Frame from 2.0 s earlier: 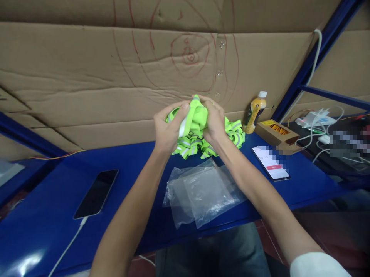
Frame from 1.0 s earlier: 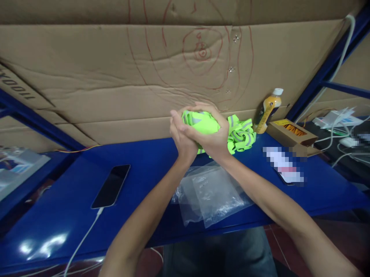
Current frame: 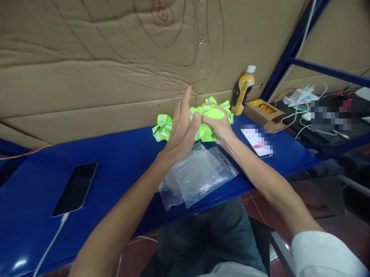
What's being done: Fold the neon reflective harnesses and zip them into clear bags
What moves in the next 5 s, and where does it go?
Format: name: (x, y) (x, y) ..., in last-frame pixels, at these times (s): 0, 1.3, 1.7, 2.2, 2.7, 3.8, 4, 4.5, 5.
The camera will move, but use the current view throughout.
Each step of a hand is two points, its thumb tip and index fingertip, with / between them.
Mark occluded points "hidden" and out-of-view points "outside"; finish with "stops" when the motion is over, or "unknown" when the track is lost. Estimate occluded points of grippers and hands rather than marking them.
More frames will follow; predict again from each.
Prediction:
neon reflective harness: (208, 117) (231, 119) (228, 122) (230, 118) (229, 118) (209, 135) (201, 140) (205, 136) (199, 142)
clear zip bag: hidden (165, 149) (170, 150) (173, 149) (176, 145) (163, 152) (165, 156) (173, 156) (176, 158)
left hand: (199, 113)/(195, 86) (196, 147)/(178, 116) (196, 152)/(180, 120) (195, 157)/(188, 116) (194, 158)/(192, 115) (202, 150)/(189, 120) (198, 153)/(187, 131) (203, 152)/(188, 127) (194, 154)/(190, 133)
right hand: (194, 115)/(202, 107) (218, 120)/(226, 110) (213, 124)/(221, 113) (220, 118)/(228, 107) (219, 116)/(229, 106) (196, 135)/(204, 127) (190, 144)/(195, 133) (195, 130)/(204, 126) (190, 153)/(192, 143)

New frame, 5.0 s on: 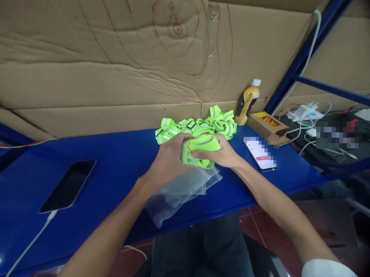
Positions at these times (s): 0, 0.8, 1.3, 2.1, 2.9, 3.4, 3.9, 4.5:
neon reflective harness: (201, 148) (201, 156) (190, 152) (184, 174) (183, 145) (184, 148) (190, 147) (175, 153)
clear zip bag: (176, 163) (181, 175) (174, 173) (174, 179) (178, 152) (181, 158) (185, 157) (174, 166)
left hand: (195, 160)/(193, 138) (197, 167)/(202, 131) (199, 169)/(196, 127) (197, 159)/(201, 137) (189, 151)/(183, 139) (192, 156)/(188, 144) (197, 157)/(194, 135) (185, 149)/(180, 141)
right hand: (191, 159)/(194, 148) (196, 161)/(193, 157) (199, 162)/(192, 146) (176, 175)/(177, 175) unknown

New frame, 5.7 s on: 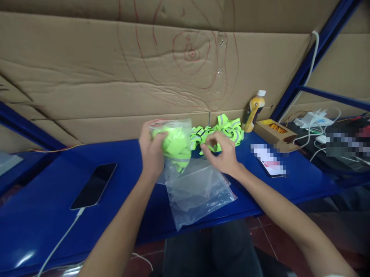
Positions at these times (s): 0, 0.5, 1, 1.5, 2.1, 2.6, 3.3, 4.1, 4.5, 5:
neon reflective harness: (175, 144) (169, 149) (193, 151) (188, 152) (191, 160) (198, 157) (198, 161) stops
clear zip bag: (175, 146) (168, 149) (193, 153) (188, 154) (191, 160) (196, 159) stops
left hand: (168, 132)/(164, 126) (155, 122)/(169, 123) (195, 140)/(194, 133) (194, 142)/(192, 137) (192, 139)/(189, 146) (190, 137)/(193, 143) (195, 141)/(195, 141) (194, 141)/(192, 141) stops
right hand: (203, 147)/(206, 146) (195, 164)/(194, 157) (197, 140)/(202, 153) (200, 144)/(195, 150) (205, 137)/(211, 151) (202, 138)/(204, 143) (198, 143)/(202, 141) (197, 147)/(199, 144) stops

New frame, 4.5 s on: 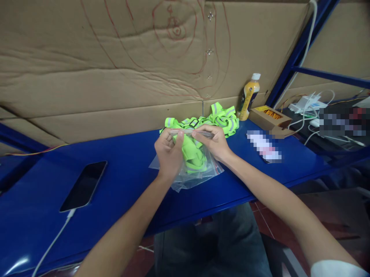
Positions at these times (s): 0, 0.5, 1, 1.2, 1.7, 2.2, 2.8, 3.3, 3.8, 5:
neon reflective harness: (191, 152) (192, 151) (196, 154) (193, 155) (187, 148) (181, 147) (182, 132) (139, 141) (144, 141) (146, 144)
clear zip bag: (190, 152) (190, 152) (194, 155) (192, 155) (186, 149) (181, 147) (180, 130) (137, 138) (142, 139) (146, 143)
left hand: (185, 130)/(183, 133) (184, 129)/(184, 132) (196, 134)/(193, 134) (195, 133)/(193, 134) (185, 130)/(185, 129) (175, 124)/(176, 127) (179, 122)/(176, 121) (144, 126)/(138, 130) (143, 125)/(130, 133) (151, 136)/(141, 131)
right hand: (189, 136)/(193, 134) (189, 136)/(192, 133) (190, 137)/(194, 138) (190, 135)/(194, 137) (192, 134)/(197, 133) (195, 130)/(196, 130) (199, 123)/(199, 119) (189, 147)/(192, 150) (190, 145)/(193, 150) (189, 148)/(191, 152)

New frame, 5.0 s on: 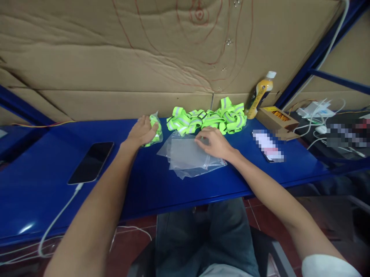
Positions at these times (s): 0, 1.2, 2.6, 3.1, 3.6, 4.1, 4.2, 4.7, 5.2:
neon reflective harness: (152, 131) (157, 127) (150, 123) stops
clear zip bag: (188, 153) (187, 152) (183, 115) (178, 113) (178, 116) (190, 117) (188, 117) (186, 118) (194, 124)
left hand: (158, 123)/(147, 118) (158, 119)/(154, 108) (173, 113)/(167, 106) (194, 119)/(183, 108) (173, 122)/(164, 132) (202, 140)/(195, 112) (200, 142)/(201, 109) (187, 129)/(185, 106) (196, 140)/(197, 109)
right hand: (195, 139)/(196, 143) (193, 150)/(195, 149) (202, 125)/(205, 124) (188, 127)/(194, 131) (199, 124)/(200, 122) (200, 118)/(201, 124) (198, 119)/(199, 126) (201, 119)/(205, 130) (197, 126)/(196, 129)

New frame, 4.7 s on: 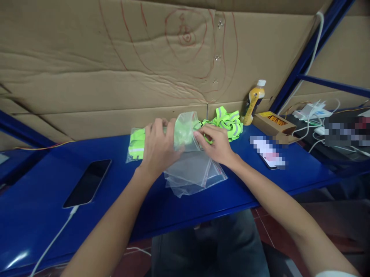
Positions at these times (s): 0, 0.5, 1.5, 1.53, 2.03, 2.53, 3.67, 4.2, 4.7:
clear zip bag: (180, 132) (188, 137) (186, 140) (187, 141) (189, 144) (187, 144) (177, 135) (190, 139) (190, 139)
neon reflective harness: (228, 122) (228, 122) (228, 122) (228, 122) (228, 122) (228, 122) (231, 112) (208, 88) (182, 103)
left hand: (183, 142)/(179, 120) (193, 152)/(191, 122) (194, 148)/(192, 125) (193, 148)/(192, 125) (195, 150)/(199, 133) (194, 149)/(199, 130) (197, 142)/(177, 107) (199, 115)/(188, 72) (187, 87)/(180, 88)
right hand: (195, 132)/(200, 142) (191, 140)/(191, 142) (196, 155)/(183, 142) (196, 153)/(183, 143) (191, 161)/(183, 153) (190, 160)/(177, 142) (233, 103)/(236, 103) (226, 66)/(212, 84) (205, 59)/(202, 53)

